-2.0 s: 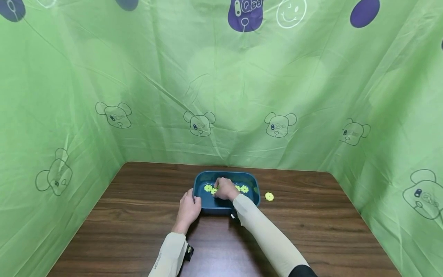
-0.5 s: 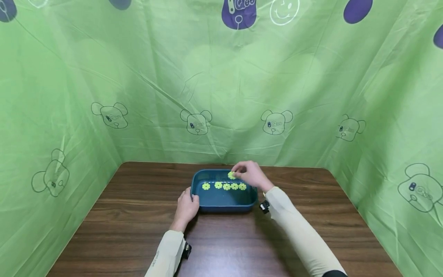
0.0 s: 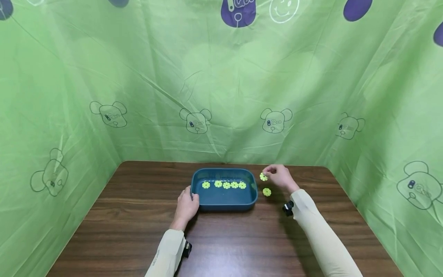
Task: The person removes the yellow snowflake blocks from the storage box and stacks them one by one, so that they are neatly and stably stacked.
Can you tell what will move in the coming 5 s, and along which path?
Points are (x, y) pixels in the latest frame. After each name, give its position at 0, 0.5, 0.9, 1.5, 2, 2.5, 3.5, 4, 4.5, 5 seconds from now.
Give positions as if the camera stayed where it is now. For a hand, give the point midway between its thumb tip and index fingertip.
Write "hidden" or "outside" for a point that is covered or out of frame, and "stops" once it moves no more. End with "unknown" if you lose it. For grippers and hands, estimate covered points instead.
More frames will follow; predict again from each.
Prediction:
yellow snowflake block: (264, 177) (267, 190) stops
right hand: (263, 174) (266, 187) (266, 188) (265, 189) (265, 188) (263, 176) (205, 180) (204, 185) stops

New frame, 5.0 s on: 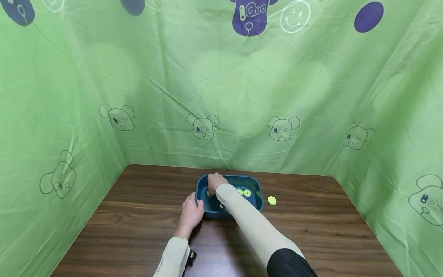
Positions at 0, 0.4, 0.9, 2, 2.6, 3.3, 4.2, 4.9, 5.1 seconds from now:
yellow snowflake block: (209, 193) (210, 196) (216, 186) (272, 182) (273, 197) stops
right hand: (209, 194) (211, 198) (218, 186) (276, 182) (275, 196) (272, 187) (231, 189) (231, 195) (232, 196)

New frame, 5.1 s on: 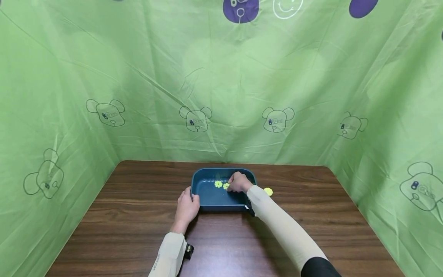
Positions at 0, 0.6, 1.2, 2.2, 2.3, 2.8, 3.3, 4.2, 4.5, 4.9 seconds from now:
yellow snowflake block: (226, 186) (224, 187) (231, 173) (269, 189) stops
right hand: (227, 190) (225, 189) (233, 174) (270, 187) (270, 188) (271, 190) (270, 190) (235, 168) (222, 180) (217, 185)

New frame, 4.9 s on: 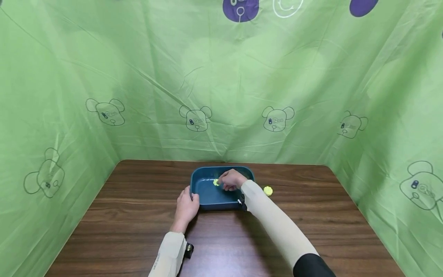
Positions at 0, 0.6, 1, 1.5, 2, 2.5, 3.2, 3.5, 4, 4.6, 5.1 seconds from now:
yellow snowflake block: (217, 182) (218, 185) (219, 185) (219, 185) (246, 165) (269, 182) (268, 189) stops
right hand: (217, 184) (217, 188) (219, 188) (220, 186) (247, 166) (270, 181) (270, 187) (269, 188) (271, 191) (269, 184) (240, 170)

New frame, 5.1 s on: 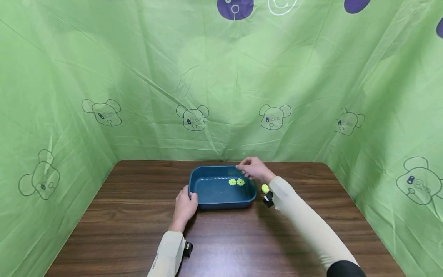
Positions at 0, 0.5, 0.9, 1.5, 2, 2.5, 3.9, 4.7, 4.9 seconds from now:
yellow snowflake block: (232, 182) (232, 182) (231, 182) (229, 183) (227, 182) (251, 167) (266, 187) stops
right hand: (238, 169) (229, 181) (232, 186) (230, 187) (229, 182) (252, 167) (266, 182) (236, 170) (235, 179)

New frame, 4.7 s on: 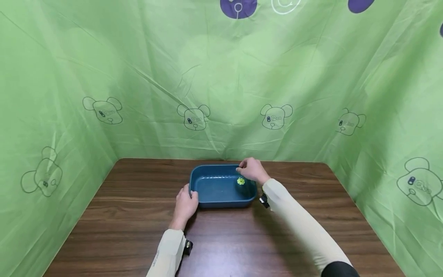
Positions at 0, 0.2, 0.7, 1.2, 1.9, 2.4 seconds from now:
yellow snowflake block: (241, 181) (241, 181) (237, 183) (233, 185) (228, 187) (262, 172)
right hand: (237, 170) (236, 179) (234, 184) (237, 185) (230, 185) (262, 171)

